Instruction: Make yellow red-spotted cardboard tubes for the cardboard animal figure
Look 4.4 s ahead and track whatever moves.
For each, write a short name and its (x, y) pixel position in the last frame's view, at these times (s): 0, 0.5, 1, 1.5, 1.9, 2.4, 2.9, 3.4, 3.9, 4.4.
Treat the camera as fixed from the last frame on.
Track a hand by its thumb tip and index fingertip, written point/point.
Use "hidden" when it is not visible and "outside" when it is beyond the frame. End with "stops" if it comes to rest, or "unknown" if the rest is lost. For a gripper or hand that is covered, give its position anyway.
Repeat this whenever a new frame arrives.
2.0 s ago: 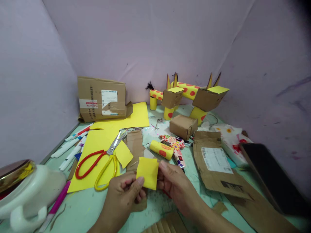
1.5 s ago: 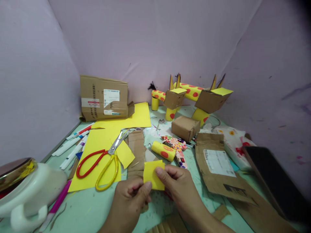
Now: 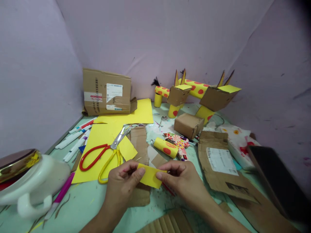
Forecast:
small folded yellow paper piece: (151, 177) (151, 179) (153, 190) (156, 194) (156, 202) (154, 199) (155, 181) (156, 171) (167, 156) (162, 163)
left hand: (146, 169)/(145, 172) (147, 169)/(146, 176) (148, 173)/(144, 188) (151, 175)/(151, 189) (152, 180)/(149, 198) (156, 184)/(154, 187) (156, 180)/(147, 192) (152, 177)/(139, 190) (119, 156)/(118, 154) (104, 161)/(108, 148)
right hand: (155, 173)/(155, 175) (154, 172)/(157, 176) (151, 183)/(153, 183) (152, 183)/(158, 187) (145, 192)/(155, 194) (147, 188)/(157, 193) (154, 174)/(164, 181) (157, 163)/(164, 172) (166, 152)/(174, 159) (162, 158)/(169, 164)

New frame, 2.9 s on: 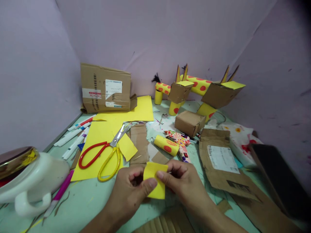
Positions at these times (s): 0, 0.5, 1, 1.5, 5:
small folded yellow paper piece: (155, 180) (156, 170) (167, 154) (162, 161) (175, 151)
left hand: (156, 178)/(147, 191) (152, 176)/(139, 188) (118, 154)/(117, 152) (103, 159)/(108, 146) unknown
right hand: (155, 173)/(164, 180) (157, 162)/(164, 170) (167, 150)/(174, 157) (162, 156)/(169, 162) (186, 144)/(182, 154)

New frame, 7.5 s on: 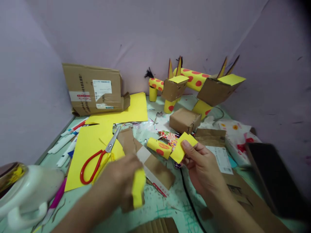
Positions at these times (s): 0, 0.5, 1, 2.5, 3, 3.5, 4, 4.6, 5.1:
small folded yellow paper piece: (182, 148) (161, 161) (136, 172) (132, 171) (125, 149) stops
yellow paper offcut strip: (138, 188) (73, 125) stops
yellow red-spotted cardboard tube: (159, 148) (159, 148) (159, 148) (161, 156) (156, 168) (151, 165) (152, 165) (154, 169) (151, 176)
left hand: (129, 172)/(139, 167) (153, 174)/(156, 177) (129, 164)/(127, 169) (137, 161)/(124, 174) (140, 170)/(140, 147) (142, 173)/(139, 154) (140, 160)/(144, 154) (145, 162)/(146, 157) (136, 161)/(142, 167)
right hand: (181, 141)/(181, 145) (156, 160)/(169, 169) (149, 167)/(153, 187) (161, 160)/(159, 148) (157, 164)/(152, 158) (153, 176)/(153, 155) (154, 164)/(152, 160) (151, 163)/(154, 160) (150, 174)/(151, 166)

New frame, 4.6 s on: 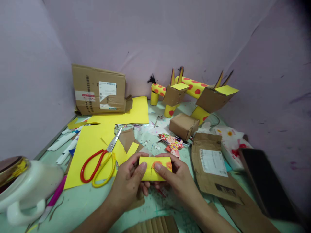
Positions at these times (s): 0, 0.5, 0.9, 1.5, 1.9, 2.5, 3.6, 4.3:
yellow red-spotted cardboard tube: (155, 168) (152, 175) (153, 178) (151, 174) (153, 168) (156, 172) (136, 152) (158, 162)
floral patterned hot glue gun: (172, 144) (172, 144) (172, 144) (172, 144) (172, 144) (172, 144) (179, 144) (181, 140)
left hand: (149, 161)/(148, 157) (140, 160)/(144, 167) (138, 162)/(144, 166) (139, 167)/(144, 163) (145, 163)/(145, 156) (159, 177)/(152, 156) (136, 151)/(143, 151) (143, 162)/(144, 159)
right hand: (154, 162)/(156, 160) (152, 173)/(153, 166) (153, 176)/(153, 166) (149, 178)/(151, 163) (155, 177)/(160, 147) (151, 184)/(154, 151) (177, 145)/(177, 152) (164, 157)/(172, 156)

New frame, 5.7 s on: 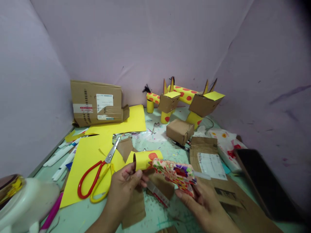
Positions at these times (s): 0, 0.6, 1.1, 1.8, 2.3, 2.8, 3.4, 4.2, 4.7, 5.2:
yellow red-spotted cardboard tube: (148, 160) (149, 161) (149, 162) (150, 163) (150, 163) (149, 164) (156, 184) (160, 179) (142, 163) (142, 164)
floral patterned hot glue gun: (175, 173) (174, 177) (176, 176) (177, 174) (179, 173) (180, 174) (192, 159) (188, 161) (174, 179) (172, 183)
left hand: (145, 170)/(146, 169) (147, 172)/(147, 176) (147, 173)/(148, 180) (143, 175)/(146, 171) (141, 175)/(146, 173) (138, 175)/(147, 175) (137, 180)/(149, 182) (150, 179)/(148, 190) (135, 166)/(127, 184) (136, 168)/(134, 181)
right hand: (175, 191)/(169, 177) (175, 192)/(172, 189) (176, 190)/(172, 186) (178, 189)/(174, 187) (177, 188)/(172, 184) (180, 187)/(173, 183) (180, 177)/(181, 169) (176, 176)/(185, 184) (171, 194)/(163, 185) (171, 200)/(164, 178)

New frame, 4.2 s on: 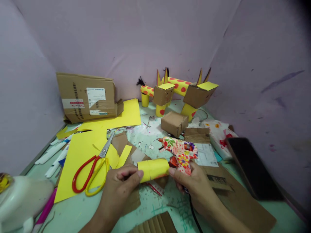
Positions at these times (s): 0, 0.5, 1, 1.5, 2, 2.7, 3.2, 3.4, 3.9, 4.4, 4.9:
yellow red-spotted cardboard tube: (153, 170) (134, 156) (134, 156) (135, 157) (136, 157) (138, 156) (140, 155) stops
floral patterned hot glue gun: (180, 151) (166, 169) (165, 173) (165, 173) (166, 172) (167, 170) (169, 170) (169, 168) (170, 167) (176, 164) (172, 166)
left hand: (143, 170)/(141, 181) (127, 159)/(119, 176) (128, 160)/(127, 173) (130, 163)/(129, 175) (132, 165)/(132, 176) (131, 167)/(136, 172) (130, 169)/(135, 167) (130, 169)/(136, 167) (129, 170)/(135, 167) (127, 175)/(138, 165) (127, 177)/(138, 168)
right hand: (168, 166)/(177, 173) (163, 183)/(156, 176) (164, 189)/(158, 169) (164, 188)/(155, 168) (163, 185)/(155, 168) (164, 184)/(157, 167) (165, 183)/(157, 167) (166, 180)/(159, 167) (166, 178)/(160, 170) (174, 174)/(165, 165) (169, 178)/(162, 163)

